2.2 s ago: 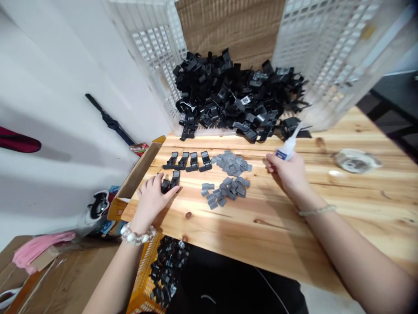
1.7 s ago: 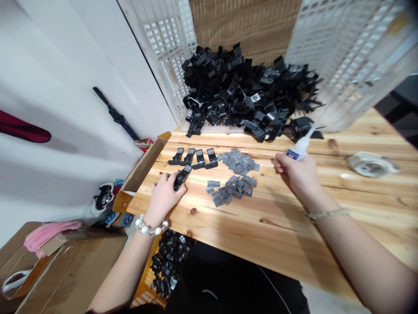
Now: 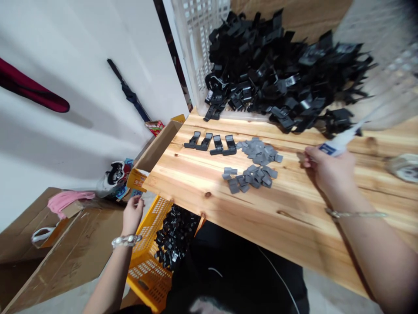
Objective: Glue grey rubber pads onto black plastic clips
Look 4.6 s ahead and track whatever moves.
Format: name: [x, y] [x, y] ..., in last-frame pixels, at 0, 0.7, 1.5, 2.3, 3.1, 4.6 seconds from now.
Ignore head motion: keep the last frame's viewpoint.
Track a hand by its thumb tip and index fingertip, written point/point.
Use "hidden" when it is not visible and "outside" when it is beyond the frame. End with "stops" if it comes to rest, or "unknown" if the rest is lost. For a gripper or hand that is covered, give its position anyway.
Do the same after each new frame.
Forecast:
white glue bottle: [338, 144] [336, 142] [331, 144] [327, 143] [329, 143] [303, 148]
black clip with grey pad: [193, 140] [194, 136] [174, 154] [183, 150] [178, 155] [178, 155]
black clip with grey pad: [205, 142] [205, 137] [185, 154] hidden [196, 152] hidden
black clip with grey pad: [217, 145] [217, 145] [217, 145] [217, 145] [201, 153] hidden
black clip with grey pad: [231, 145] [231, 145] [231, 145] [231, 145] [212, 158] [207, 160]
left hand: [143, 198]/[144, 196] [205, 148]/[208, 142] [183, 171]/[187, 161] [206, 162]/[205, 151] [211, 172]/[217, 167] [281, 114]/[293, 110]
right hand: [303, 151]/[317, 153] [303, 147]/[315, 151] [301, 147]/[313, 152] [300, 149]/[312, 154] [299, 149]/[311, 154] [286, 157]/[289, 157]

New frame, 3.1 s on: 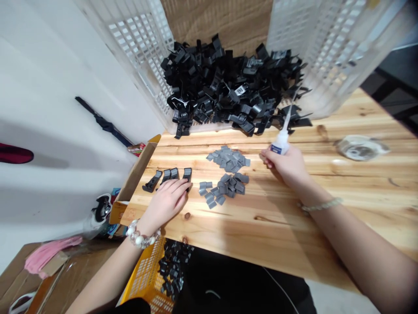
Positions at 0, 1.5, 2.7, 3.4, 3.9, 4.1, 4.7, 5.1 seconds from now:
white glue bottle: [281, 142] [264, 150] [252, 157] [255, 155] [251, 160] [248, 164] [246, 168] [246, 167]
black plastic clip: hidden hidden [222, 168] [224, 170] [224, 173] [222, 178] [214, 173] [211, 171]
left hand: [185, 193]/[192, 185] [239, 122]/[249, 116] [220, 170]/[219, 169] [223, 181]/[225, 173] [230, 189]/[229, 173] [230, 193]/[232, 177] [228, 181]/[224, 178] [225, 177]/[223, 174]
right hand: [260, 152]/[270, 155] [252, 161]/[255, 160] [231, 172]/[234, 173] [235, 166]/[238, 166] [232, 171]/[234, 169] [229, 175]/[232, 173] [226, 180]/[232, 176] [227, 180]/[233, 173]

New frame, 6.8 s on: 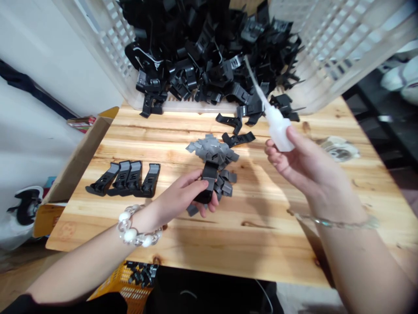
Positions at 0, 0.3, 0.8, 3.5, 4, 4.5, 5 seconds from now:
white glue bottle: [278, 129] [291, 139] [324, 161] [309, 180] [314, 161] [318, 146] [263, 146]
black plastic clip: [208, 181] [207, 184] [208, 195] [209, 196] [209, 197] [211, 189] [206, 176]
left hand: [211, 180]/[217, 185] [212, 183]/[214, 186] [212, 196]/[218, 201] [214, 198]/[219, 200] [214, 197]/[220, 199] [213, 188]/[217, 190] [212, 176]/[215, 178]
right hand: [284, 126]/[274, 133] [294, 134]/[299, 140] [316, 151]/[316, 147] [290, 167]/[309, 168] unknown

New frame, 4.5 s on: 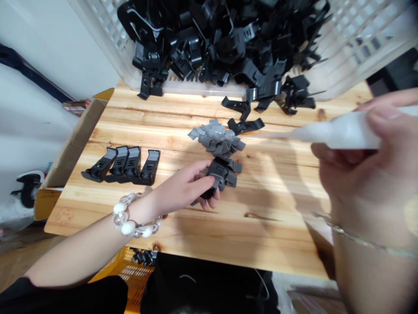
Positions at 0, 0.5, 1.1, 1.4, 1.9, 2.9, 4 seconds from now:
white glue bottle: [349, 131] [279, 131] [246, 160] [247, 162] [248, 161] [239, 169] [249, 162]
black plastic clip: [214, 179] [210, 164] [213, 168] [215, 171] [215, 171] [216, 177] [218, 181]
left hand: [217, 178]/[221, 180] [216, 165]/[220, 166] [223, 169]/[221, 170] [225, 172]/[224, 174] [226, 173]/[224, 174] [226, 177]/[223, 176] [223, 183]/[226, 186]
right hand: [349, 118]/[367, 121] [269, 142]/[265, 137] [229, 184]/[230, 177] [230, 183]/[231, 185] [229, 183]/[230, 185] [224, 176]/[226, 177] [231, 171]/[234, 169]

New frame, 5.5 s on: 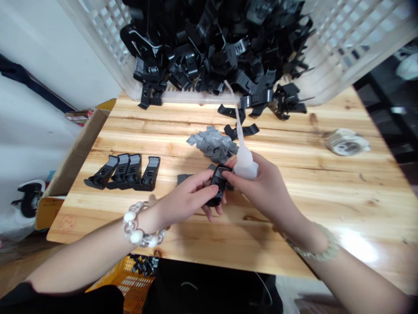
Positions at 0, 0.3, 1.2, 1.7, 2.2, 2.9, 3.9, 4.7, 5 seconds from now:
white glue bottle: [245, 163] [245, 162] [242, 166] [240, 170] [239, 169] [237, 174] [238, 175] [240, 168] [241, 166]
black plastic clip: [217, 185] [218, 186] [217, 188] [215, 190] [212, 193] [211, 196] [211, 195] [211, 190] [212, 188]
left hand: [224, 188]/[224, 190] [224, 188]/[226, 190] [223, 188]/[223, 190] [223, 183]/[219, 189] [221, 184]/[217, 190] [221, 186]/[219, 192] [222, 185]/[221, 191] [220, 180]/[218, 189] [219, 178]/[219, 186]
right hand: [225, 173]/[230, 167] [225, 174]/[231, 168] [222, 177]/[228, 171] [221, 181]/[226, 174] [220, 181]/[224, 175] [224, 182]/[222, 177] [222, 179]/[222, 175] [221, 181]/[223, 172] [222, 179]/[225, 170]

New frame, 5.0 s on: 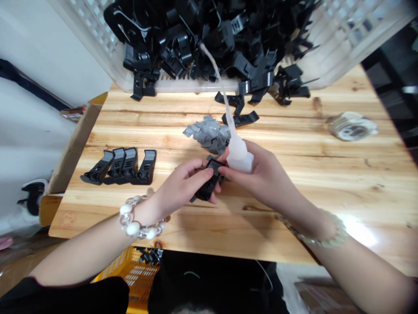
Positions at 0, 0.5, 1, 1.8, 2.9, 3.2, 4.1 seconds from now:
white glue bottle: [239, 155] [241, 158] [255, 141] [288, 119] [277, 124] [272, 128] [276, 127]
black clip with grey pad: [98, 167] [98, 167] [98, 167] [98, 167] [108, 165] stops
black clip with grey pad: [115, 166] [115, 166] [115, 166] [115, 166] [127, 165] [135, 170] [122, 169]
black clip with grey pad: [129, 165] [129, 165] [129, 165] [129, 165] [137, 162] [143, 173] [131, 173]
black clip with grey pad: [146, 167] [146, 167] [146, 167] [146, 167] [144, 163] [150, 172] [156, 187]
black plastic clip: [210, 180] [213, 184] [203, 181] [137, 128] stops
grey rubber pad: [214, 165] [213, 169] [204, 165] [139, 118] stops
left hand: [217, 169]/[216, 177] [224, 181]/[224, 191] [214, 170]/[223, 180] [120, 109]/[124, 113] [148, 171]/[125, 150] [127, 170]/[117, 154] [133, 183]/[117, 158]
right hand: [220, 169]/[223, 160] [221, 170]/[225, 162] [229, 159]/[236, 153] [257, 129]/[268, 127] [248, 135]/[257, 134] [245, 136]/[254, 136] [247, 135]/[257, 133]

